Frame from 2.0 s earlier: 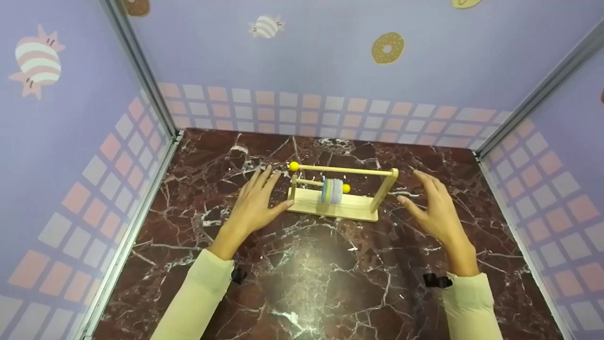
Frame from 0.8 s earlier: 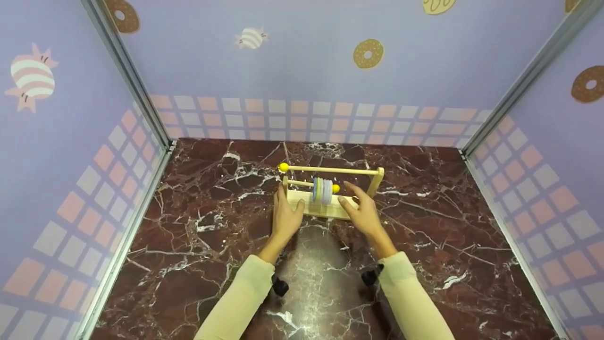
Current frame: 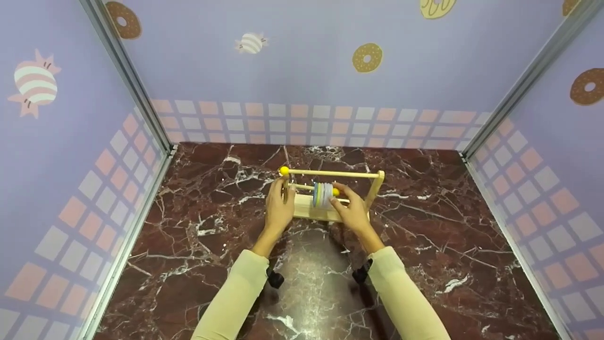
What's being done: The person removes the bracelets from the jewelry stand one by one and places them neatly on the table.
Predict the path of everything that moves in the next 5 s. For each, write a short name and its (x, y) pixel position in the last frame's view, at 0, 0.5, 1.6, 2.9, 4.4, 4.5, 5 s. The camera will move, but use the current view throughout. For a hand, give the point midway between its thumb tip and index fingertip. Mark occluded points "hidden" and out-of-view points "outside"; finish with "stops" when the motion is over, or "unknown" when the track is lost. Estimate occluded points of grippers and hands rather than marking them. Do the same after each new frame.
white bangle bracelet: (330, 195) (329, 197) (339, 207) (329, 239) stops
right hand: (328, 187) (325, 188) (331, 200) (317, 236) stops

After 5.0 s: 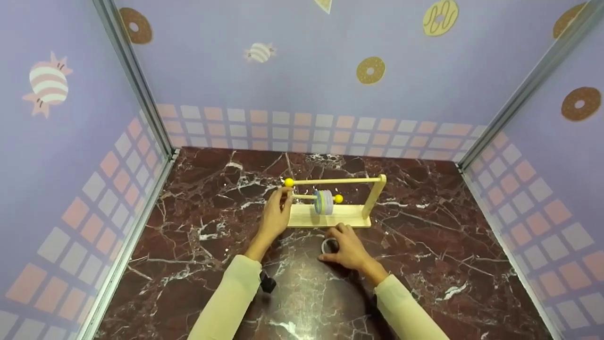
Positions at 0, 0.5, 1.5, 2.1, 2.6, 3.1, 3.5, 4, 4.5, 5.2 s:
right hand: (318, 245) (318, 245) (318, 245) (325, 234) (332, 199) stops

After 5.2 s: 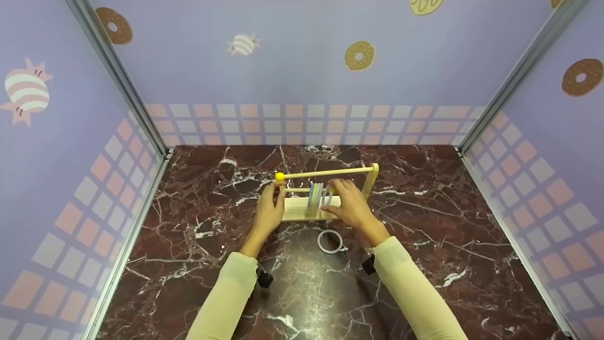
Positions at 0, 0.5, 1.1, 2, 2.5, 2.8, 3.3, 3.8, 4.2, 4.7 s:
pale lilac bangle bracelet: (327, 195) (340, 196) (346, 212) (359, 233) (356, 237) stops
right hand: (322, 192) (335, 191) (344, 208) (356, 228) (353, 233) (351, 233) (350, 234) (349, 234) (350, 222) (336, 201)

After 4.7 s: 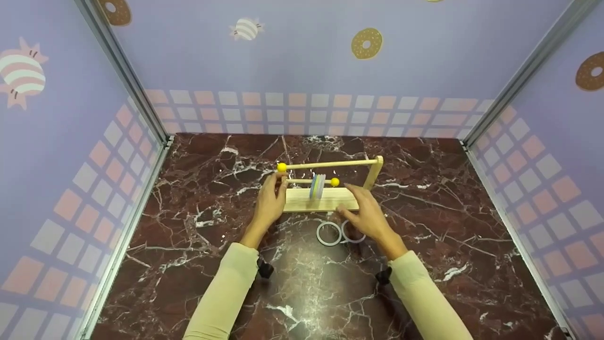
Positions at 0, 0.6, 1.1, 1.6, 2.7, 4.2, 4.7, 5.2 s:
lavender bangle bracelet: (322, 187) (322, 187) (322, 186) (321, 187) (321, 187) (335, 186) (340, 188) (347, 190)
right hand: (338, 193) (322, 186) (318, 180) (317, 181) (316, 183) (331, 180) (337, 183) (343, 184)

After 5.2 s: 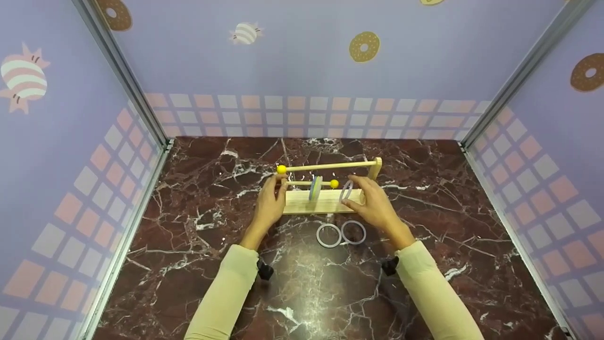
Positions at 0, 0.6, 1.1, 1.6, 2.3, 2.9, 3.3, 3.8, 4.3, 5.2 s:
lavender bangle bracelet: (346, 192) (354, 197) (368, 206) (381, 217) (380, 222) (378, 226) stops
right hand: (342, 186) (353, 193) (368, 203) (381, 211) (380, 217) (379, 223) stops

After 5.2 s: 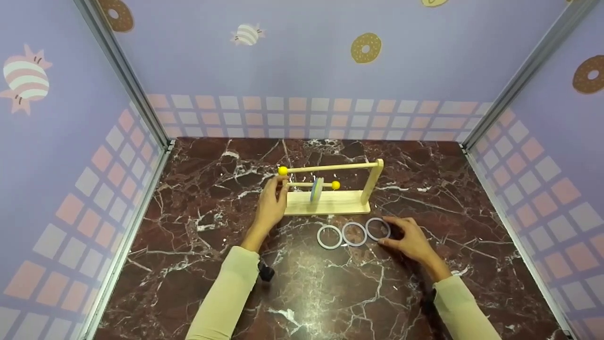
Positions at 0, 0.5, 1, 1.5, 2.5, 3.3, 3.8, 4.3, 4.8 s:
pale pink bangle bracelet: (319, 190) (319, 190) (319, 190) (319, 190) (320, 190) (321, 189) (323, 190) (334, 190) (346, 197)
right hand: (377, 225) (377, 215) (347, 198) (328, 187) (316, 185) (315, 185) (317, 186) (331, 185) (343, 192)

